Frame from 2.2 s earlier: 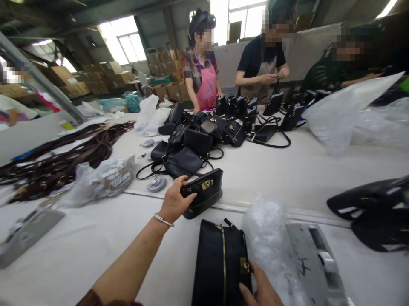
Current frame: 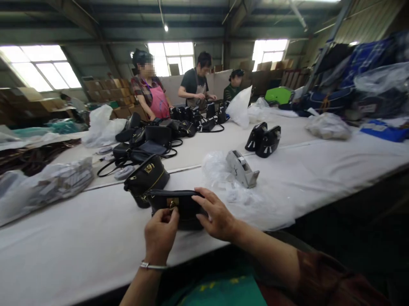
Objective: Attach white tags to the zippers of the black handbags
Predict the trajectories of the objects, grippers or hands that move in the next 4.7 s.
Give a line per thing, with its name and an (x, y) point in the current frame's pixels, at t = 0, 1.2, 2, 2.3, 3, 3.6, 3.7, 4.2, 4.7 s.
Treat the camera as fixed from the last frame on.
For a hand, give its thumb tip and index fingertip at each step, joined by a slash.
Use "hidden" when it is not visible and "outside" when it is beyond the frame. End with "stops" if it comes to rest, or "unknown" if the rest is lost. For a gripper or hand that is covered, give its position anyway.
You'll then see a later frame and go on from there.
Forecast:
black handbag with gold zipper and lock: (179, 208) (181, 223) (182, 218) (182, 214) stops
small white tag: hidden hidden (209, 209) (194, 226) (196, 228) (191, 237) (190, 236) (190, 231) (184, 229)
left hand: (177, 210)/(174, 214) (181, 212)/(180, 222) (187, 215)/(186, 217) (191, 220)/(187, 213) (185, 213)/(187, 218) (184, 214)/(188, 218) (183, 214)/(188, 218) (183, 215)/(187, 221) (183, 224)/(183, 220)
right hand: (202, 216)/(192, 199) (229, 191)/(228, 191) (214, 213)/(213, 215) (199, 229)/(198, 231) (197, 227)/(199, 233) (193, 235)/(196, 242) (192, 234)/(195, 242) (190, 228)/(193, 234) (186, 225)/(188, 232)

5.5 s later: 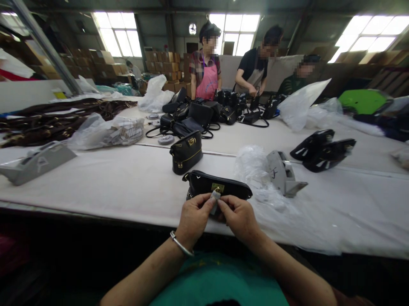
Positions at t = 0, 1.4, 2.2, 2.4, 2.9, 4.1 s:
black handbag with gold zipper and lock: (218, 190) (214, 194) (213, 195) stops
small white tag: (214, 201) (218, 197) (216, 193) (215, 193) (218, 195) (214, 197)
left hand: (216, 198)/(217, 195) (220, 193)/(221, 195) (222, 191)/(219, 192) (221, 191)/(220, 191) (222, 192)/(219, 193) (214, 198)/(216, 198)
right hand: (219, 201)/(216, 205) (224, 193)/(216, 189) (224, 185)/(219, 183) (223, 186)/(220, 187) (223, 187)/(222, 191) (227, 193)/(219, 190)

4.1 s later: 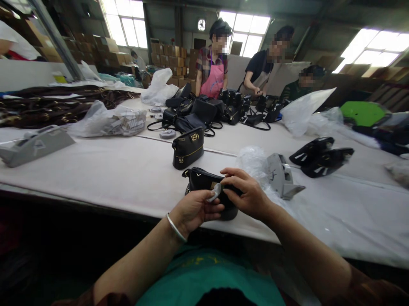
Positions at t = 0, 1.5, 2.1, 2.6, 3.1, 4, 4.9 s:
right hand: (228, 189)/(221, 186) (223, 192)/(217, 191) (219, 193)/(214, 195) (230, 191)/(219, 187) unknown

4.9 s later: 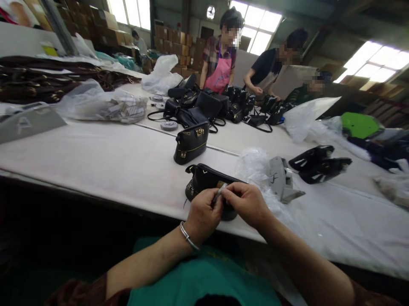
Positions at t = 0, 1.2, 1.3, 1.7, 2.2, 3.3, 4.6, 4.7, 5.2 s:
black handbag with gold zipper and lock: (214, 190) (217, 189) (217, 188) (221, 190) (222, 192) (212, 191) (220, 193) stops
left hand: (222, 196)/(225, 194) (224, 192)/(223, 188) (226, 191)/(224, 189) (226, 192)/(223, 192) (227, 197)/(223, 196) (216, 196)/(221, 198) (222, 205)/(217, 200) (226, 203)/(221, 203) (201, 194)/(197, 199)
right hand: (222, 191)/(222, 198) (227, 191)/(224, 195) (229, 193)/(225, 193) (231, 197)/(228, 196) (227, 196)/(227, 198) (222, 197)/(220, 198) (244, 214)/(239, 209) (251, 212)/(247, 207) (256, 205)/(258, 194)

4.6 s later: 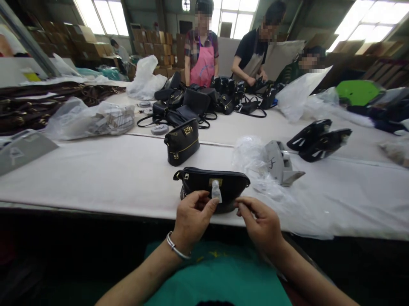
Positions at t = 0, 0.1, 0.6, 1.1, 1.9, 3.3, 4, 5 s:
black handbag with gold zipper and lock: (213, 189) (213, 189) (215, 191) (206, 183) (201, 174) (203, 174) (206, 173) (211, 175)
small white tag: (216, 192) (215, 191) (213, 192) (213, 183) (211, 164) (214, 165) (217, 166) (221, 165)
left hand: (216, 200)/(211, 196) (220, 198)/(216, 198) (192, 193)/(190, 198) (179, 184)/(177, 168) (198, 185)/(194, 181) (195, 186)/(195, 180) (200, 189)/(204, 176) (201, 184)/(199, 180)
right hand: (239, 206)/(234, 201) (246, 203)/(241, 198) (251, 194)/(252, 183) (231, 176)/(235, 161) (216, 184)/(210, 173) (201, 184)/(202, 186) (207, 185)/(208, 189) (258, 172)/(255, 172)

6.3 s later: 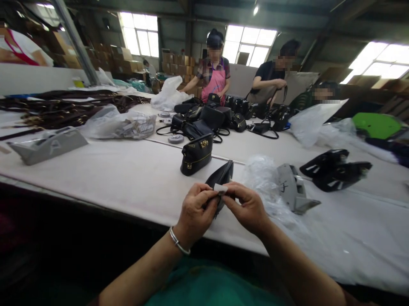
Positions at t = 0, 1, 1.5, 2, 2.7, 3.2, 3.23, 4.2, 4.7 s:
small white tag: (220, 189) (219, 189) (217, 189) (216, 189) (222, 190) (225, 191) (224, 192) (229, 193) (230, 192)
left hand: (216, 199)/(221, 195) (211, 195)/(217, 192) (209, 193)/(214, 191) (213, 198)/(219, 191) (216, 195)/(223, 192) (217, 195)/(222, 193) (216, 195)/(222, 193) (218, 197)/(222, 195) (219, 197)/(223, 194)

